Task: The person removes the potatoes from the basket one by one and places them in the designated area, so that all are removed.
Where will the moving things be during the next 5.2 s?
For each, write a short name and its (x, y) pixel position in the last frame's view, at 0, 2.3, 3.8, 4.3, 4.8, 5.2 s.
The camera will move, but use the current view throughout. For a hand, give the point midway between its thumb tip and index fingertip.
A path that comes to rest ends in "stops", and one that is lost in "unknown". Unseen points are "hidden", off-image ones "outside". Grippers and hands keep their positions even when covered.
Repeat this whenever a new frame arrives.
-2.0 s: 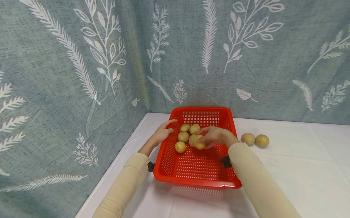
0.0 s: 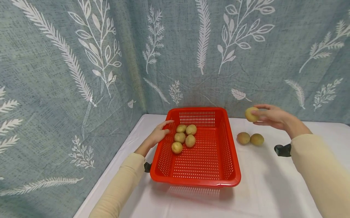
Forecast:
yellow-brown potato: (252, 114) hidden (272, 141) stops

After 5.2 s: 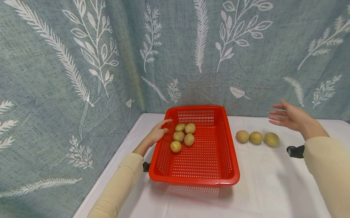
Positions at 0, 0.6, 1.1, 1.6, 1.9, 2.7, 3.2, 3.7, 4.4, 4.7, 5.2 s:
right hand: (266, 102) (243, 96) (223, 97) (209, 100) (202, 104) (189, 114) (187, 119) (190, 120) (186, 129) (184, 132) (179, 135)

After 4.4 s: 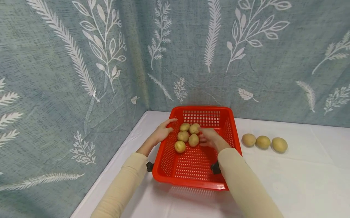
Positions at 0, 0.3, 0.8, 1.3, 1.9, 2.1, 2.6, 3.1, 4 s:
light brown potato: (194, 140) (194, 140) (193, 140) (193, 140) (196, 139) (198, 136) (201, 121) (217, 115) (246, 111)
right hand: (191, 129) (189, 132) (184, 135) (185, 135) (187, 134) (189, 132) (192, 118) (208, 112) (236, 109)

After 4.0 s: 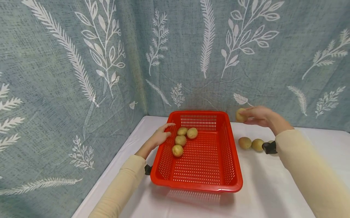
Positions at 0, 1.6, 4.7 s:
light brown potato: (241, 115) hidden (290, 150)

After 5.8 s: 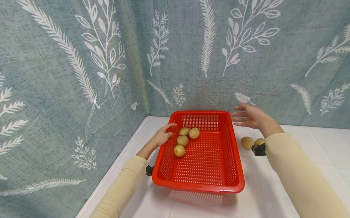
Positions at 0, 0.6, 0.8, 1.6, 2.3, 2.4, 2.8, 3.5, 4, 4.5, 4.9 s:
right hand: (228, 106) (215, 108) (208, 110) (190, 119) (182, 124) (181, 125) (180, 128) (176, 138) (174, 143) (172, 146) (171, 149)

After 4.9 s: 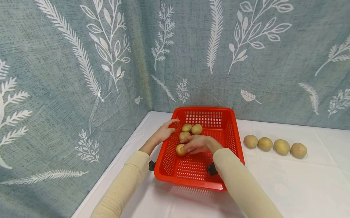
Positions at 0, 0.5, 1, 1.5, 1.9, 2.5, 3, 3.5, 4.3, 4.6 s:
small yellow potato: (181, 150) (182, 150) (181, 150) (182, 149) (182, 145) (198, 122) (214, 115) (234, 114) (260, 128) (258, 137)
right hand: (174, 146) (173, 146) (172, 147) (172, 145) (173, 140) (189, 119) (205, 111) (226, 109) (250, 124) (248, 131)

